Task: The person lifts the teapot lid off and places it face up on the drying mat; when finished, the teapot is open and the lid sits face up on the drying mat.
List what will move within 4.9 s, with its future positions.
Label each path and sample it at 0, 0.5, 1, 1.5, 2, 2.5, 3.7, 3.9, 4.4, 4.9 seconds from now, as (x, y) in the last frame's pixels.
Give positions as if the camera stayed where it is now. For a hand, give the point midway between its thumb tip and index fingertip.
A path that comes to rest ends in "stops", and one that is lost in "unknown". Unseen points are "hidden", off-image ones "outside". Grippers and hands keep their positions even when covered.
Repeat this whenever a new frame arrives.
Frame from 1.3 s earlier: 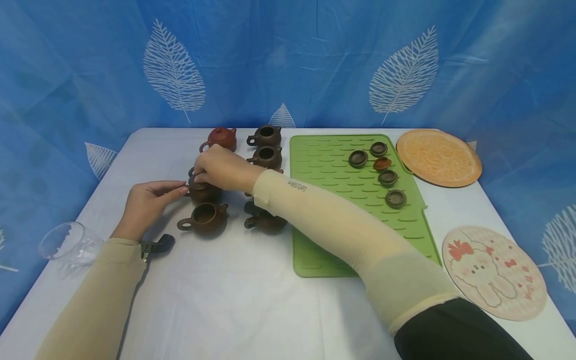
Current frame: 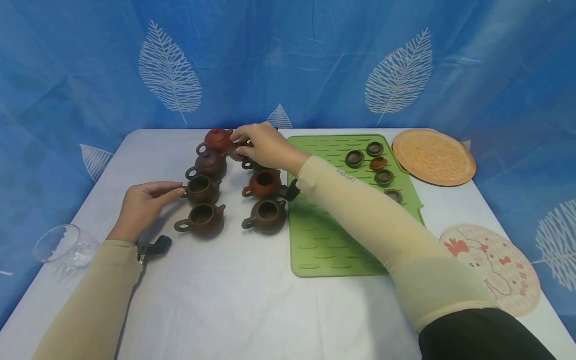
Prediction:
dark brown clay teapot lid: (238, 152) (283, 137) (312, 138) (340, 146) (359, 160) (361, 176) stops
left hand: (183, 189) (183, 189) (183, 190) (184, 190) (184, 190) (183, 189) (183, 190) (183, 190) (179, 185) (176, 170)
right hand: (234, 145) (279, 139) (307, 140) (335, 147) (355, 161) (361, 178) (362, 172) (361, 162) (324, 153) (278, 149)

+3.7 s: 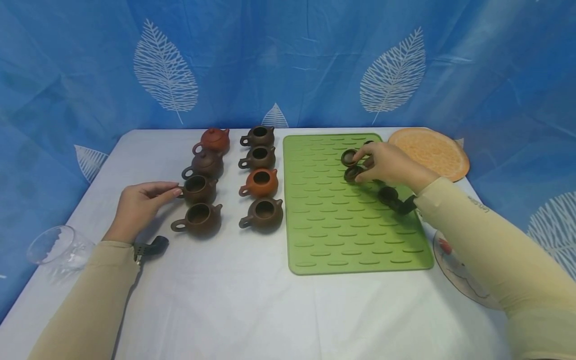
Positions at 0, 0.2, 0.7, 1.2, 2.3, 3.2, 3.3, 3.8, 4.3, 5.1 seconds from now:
left hand: (179, 189) (179, 189) (175, 183) (172, 168) (187, 169) (191, 171) unknown
right hand: (357, 170) (356, 159) (319, 151) (274, 147) (207, 153) (198, 157) (198, 157) (198, 154) stops

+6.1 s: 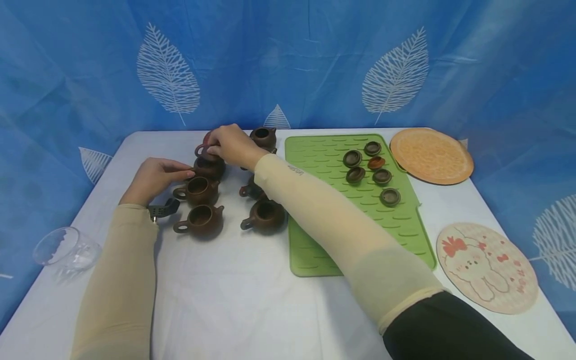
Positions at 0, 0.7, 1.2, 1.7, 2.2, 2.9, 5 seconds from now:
purple-brown clay teapot lid: (210, 155) (213, 154) (223, 144) (236, 145) (279, 133) (335, 137) (362, 194)
right hand: (208, 148) (212, 149) (218, 141) (232, 148) (274, 137) (331, 135) (359, 199)

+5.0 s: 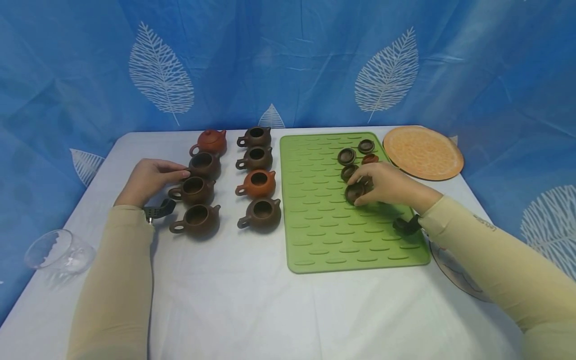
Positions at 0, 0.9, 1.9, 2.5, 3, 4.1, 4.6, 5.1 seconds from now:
left hand: (189, 173) (189, 172) (183, 153) (196, 149) stops
right hand: (354, 195) (339, 165) (250, 135) (212, 132) unknown

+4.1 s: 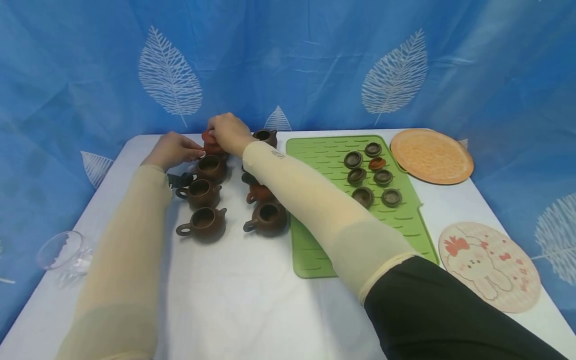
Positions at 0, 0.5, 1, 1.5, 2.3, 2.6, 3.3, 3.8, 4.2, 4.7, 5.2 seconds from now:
red clay teapot lid: (210, 136) (214, 135) (223, 135) (244, 130) (308, 126) (328, 128) (360, 174) (375, 205) (372, 217) stops
right hand: (210, 131) (214, 129) (227, 129) (246, 120) (305, 119) (324, 127) (356, 174) (371, 209) (369, 221) stops

